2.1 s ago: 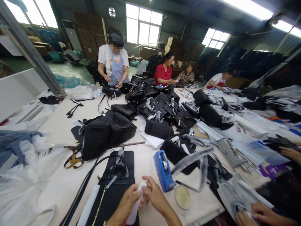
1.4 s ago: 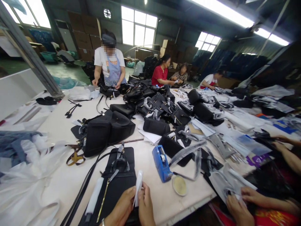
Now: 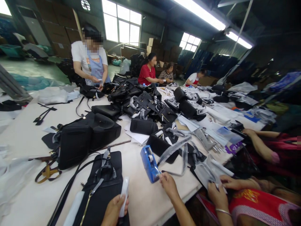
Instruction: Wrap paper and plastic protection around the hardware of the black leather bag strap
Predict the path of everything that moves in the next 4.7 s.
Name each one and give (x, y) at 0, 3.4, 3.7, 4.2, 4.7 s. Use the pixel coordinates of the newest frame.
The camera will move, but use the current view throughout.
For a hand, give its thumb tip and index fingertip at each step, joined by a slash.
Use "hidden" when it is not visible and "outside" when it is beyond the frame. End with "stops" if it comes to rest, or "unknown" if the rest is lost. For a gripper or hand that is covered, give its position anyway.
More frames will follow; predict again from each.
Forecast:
black leather bag with long straps: (103, 193) (95, 194) stops
white protective paper wrap: (124, 196) (114, 196) stops
right hand: (161, 175)/(161, 181) (118, 195)/(121, 189) (151, 198)/(152, 192) unknown

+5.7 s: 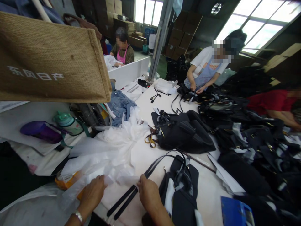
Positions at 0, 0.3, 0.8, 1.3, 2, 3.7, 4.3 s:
black leather bag with long straps: (181, 196) (181, 196) (181, 196) (181, 196) (181, 196) (181, 172) (182, 172)
clear plastic strap sleeve: (120, 180) (136, 185) (135, 177) (133, 171) (119, 182) (125, 180) (125, 180)
left hand: (108, 183)/(109, 180) (138, 184)/(140, 180) (137, 179)/(137, 176) (133, 172)/(132, 174) (114, 182)/(112, 186) (130, 177)/(128, 182) (129, 180)/(128, 182)
right hand: (142, 184)/(140, 184) (142, 191)/(138, 189) (139, 173)/(139, 175) (136, 169)/(136, 172) (130, 187)/(130, 186) (161, 174)/(157, 175) (162, 174)/(158, 174)

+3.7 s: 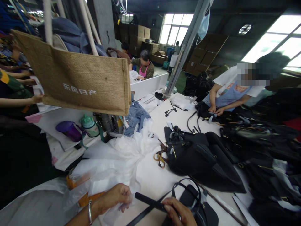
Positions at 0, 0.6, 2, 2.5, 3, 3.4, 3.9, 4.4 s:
black leather bag with long straps: (193, 210) (195, 212) (192, 222) (195, 211) (196, 217) (194, 210) (193, 210) (189, 225)
clear plastic strap sleeve: (127, 201) (128, 201) (142, 215) (152, 209) (170, 216) (161, 199) (151, 174) (140, 181)
clear plastic strap sleeve: hidden hidden hidden hidden hidden hidden (104, 195) (121, 201)
left hand: (133, 199)/(129, 204) (130, 203)/(129, 204) (140, 208)/(141, 216) outside (165, 218)/(170, 214) (161, 207)/(164, 205) (106, 206)/(108, 200) unknown
right hand: (168, 208)/(163, 207) (170, 208)/(164, 207) (153, 214)/(152, 217) unknown

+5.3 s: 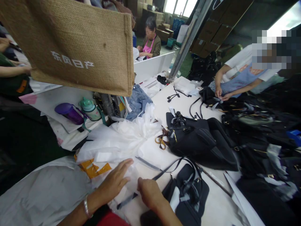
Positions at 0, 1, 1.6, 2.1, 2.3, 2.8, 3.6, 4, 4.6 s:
black leather bag with long straps: (186, 198) (186, 198) (187, 191) (190, 185) (192, 186) (192, 186) (190, 191) (192, 187) (190, 182)
clear plastic strap sleeve: (148, 164) (148, 164) (148, 164) (148, 164) (148, 164) (148, 164) (148, 164) (148, 164) (146, 153)
clear plastic strap sleeve: (132, 179) (138, 186) (139, 183) (131, 179) (134, 177) (135, 175) (136, 177) (153, 169) (139, 164)
left hand: (125, 177)/(131, 165) (137, 193)/(139, 192) (139, 184)/(139, 185) (136, 172)/(134, 175) (140, 170)/(137, 174) (139, 168)/(136, 174) (153, 180)/(151, 186) (154, 167)/(153, 172) (152, 159)/(154, 161)
right hand: (142, 188)/(140, 186) (146, 181)/(144, 182) (150, 187)/(147, 184) (169, 177)/(169, 183) (169, 180)/(170, 186) (170, 184)/(170, 188) (153, 190)/(152, 170) (158, 174)/(155, 168) (159, 163)/(157, 158)

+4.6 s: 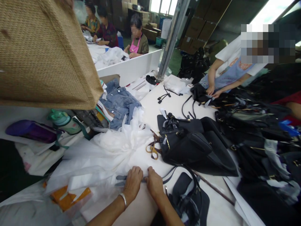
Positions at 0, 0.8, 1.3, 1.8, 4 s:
black leather bag with long straps: (186, 202) (192, 221) outside outside outside
clear plastic strap sleeve: (126, 178) outside hidden hidden outside
clear plastic strap sleeve: (125, 185) outside outside outside outside
left hand: (141, 176)/(143, 177) outside/(155, 213) outside unknown
right hand: (149, 179)/(148, 173) outside outside outside outside

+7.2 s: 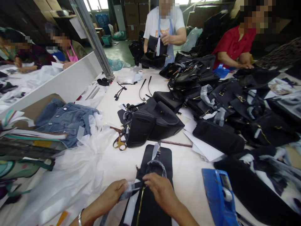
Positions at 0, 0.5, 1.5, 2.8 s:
clear plastic strap sleeve: (130, 186) (130, 191) (123, 200) (129, 189)
clear plastic strap sleeve: (126, 195) (119, 205) (116, 217) (127, 197)
left hand: (130, 182)/(125, 193) (129, 190)/(125, 197) (127, 202)/(129, 205) (126, 187)/(122, 196)
right hand: (149, 180)/(144, 178) (142, 189)/(143, 194) (132, 195)/(132, 195) (138, 184)/(135, 186)

